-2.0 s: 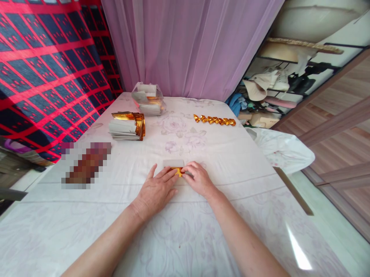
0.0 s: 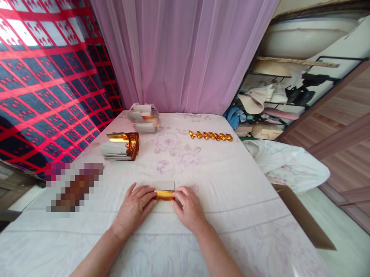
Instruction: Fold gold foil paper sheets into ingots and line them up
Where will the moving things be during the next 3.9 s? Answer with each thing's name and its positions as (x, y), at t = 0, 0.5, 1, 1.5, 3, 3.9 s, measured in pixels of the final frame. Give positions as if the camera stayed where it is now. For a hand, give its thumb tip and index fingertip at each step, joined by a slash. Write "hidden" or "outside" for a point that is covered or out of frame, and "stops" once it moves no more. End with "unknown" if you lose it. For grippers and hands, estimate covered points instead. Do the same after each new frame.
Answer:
gold foil paper sheet: (165, 192) (165, 191) (166, 194) (165, 197) stops
left hand: (155, 200)/(158, 194) (153, 198)/(158, 194) (157, 204)/(160, 203) (156, 204)/(158, 204) (159, 205)/(158, 207) (159, 204)/(157, 207)
right hand: (175, 200)/(171, 199) (175, 201)/(171, 198) (173, 204)/(169, 200) (167, 206)/(164, 207) (170, 205)/(169, 210) (171, 205)/(170, 209)

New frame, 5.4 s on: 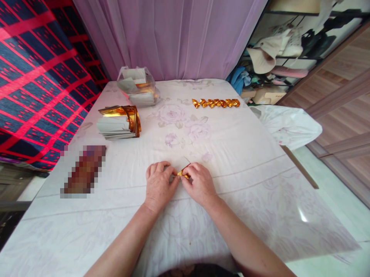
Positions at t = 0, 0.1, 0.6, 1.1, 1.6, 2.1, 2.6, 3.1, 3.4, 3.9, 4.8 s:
right hand: (183, 176)/(183, 177) (183, 175)/(183, 178) (187, 175)/(183, 177) (181, 175)/(183, 177) (186, 176)/(184, 177) (200, 173)/(189, 170) (199, 174)/(188, 169) (189, 176)/(183, 175) (194, 175)/(182, 171) (183, 182)/(181, 183) (184, 174)/(186, 177)

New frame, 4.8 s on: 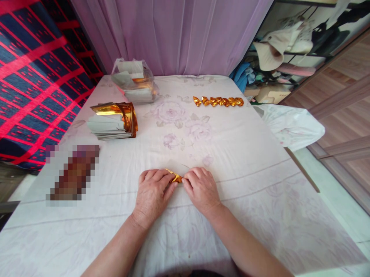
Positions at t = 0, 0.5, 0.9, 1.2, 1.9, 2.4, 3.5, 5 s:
left hand: (175, 181)/(176, 177) (175, 180)/(175, 177) (175, 180)/(175, 177) (176, 180)/(175, 177) (176, 180)/(175, 178) (176, 180)/(175, 178) (173, 181)/(175, 178) (175, 193)/(180, 184)

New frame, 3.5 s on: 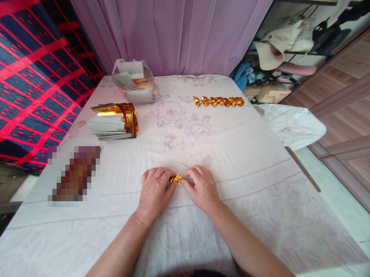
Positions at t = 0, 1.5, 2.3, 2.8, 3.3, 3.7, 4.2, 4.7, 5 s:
left hand: (174, 180)/(176, 177) (175, 193)/(180, 184) (170, 196)/(178, 184) (169, 197)/(178, 186) (168, 193)/(176, 182) (168, 192)/(174, 180) (174, 196)/(181, 183) stops

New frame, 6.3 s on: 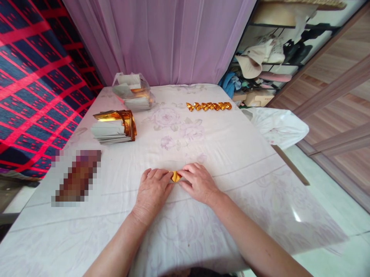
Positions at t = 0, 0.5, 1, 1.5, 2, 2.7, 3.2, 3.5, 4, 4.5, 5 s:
left hand: (171, 182)/(173, 174) (174, 177)/(173, 175) (170, 174)/(171, 176) (169, 173)/(167, 178) (169, 173)/(166, 178) (168, 173)/(169, 172) (168, 173)/(172, 171) (169, 175)/(172, 170) (172, 174)/(174, 171) stops
right hand: (180, 181)/(177, 176) (180, 177)/(177, 175) (181, 173)/(179, 175) (181, 167)/(180, 172) (181, 167)/(183, 172) (181, 167)/(183, 171) (184, 166)/(183, 170) (184, 166)/(183, 170) (179, 170)/(182, 171) (188, 167)/(184, 169) (181, 168)/(182, 169)

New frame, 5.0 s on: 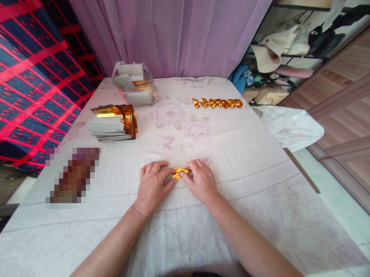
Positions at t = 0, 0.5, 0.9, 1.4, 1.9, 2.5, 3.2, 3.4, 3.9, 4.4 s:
left hand: (174, 177)/(175, 173) (168, 180)/(175, 173) (169, 181)/(172, 171) (168, 176)/(171, 172) (174, 181)/(176, 172) (168, 175)/(167, 170) (171, 180)/(173, 179) (171, 182)/(173, 180) (170, 182)/(171, 181) (171, 183)/(170, 182)
right hand: (183, 171)/(185, 172) (192, 169)/(186, 169) (188, 173)/(189, 173) (191, 173)/(189, 173) (187, 175)/(184, 177) (186, 181)/(176, 177) (185, 179)/(180, 181) (182, 182)/(178, 186) (180, 181)/(179, 183) (180, 179)/(180, 182)

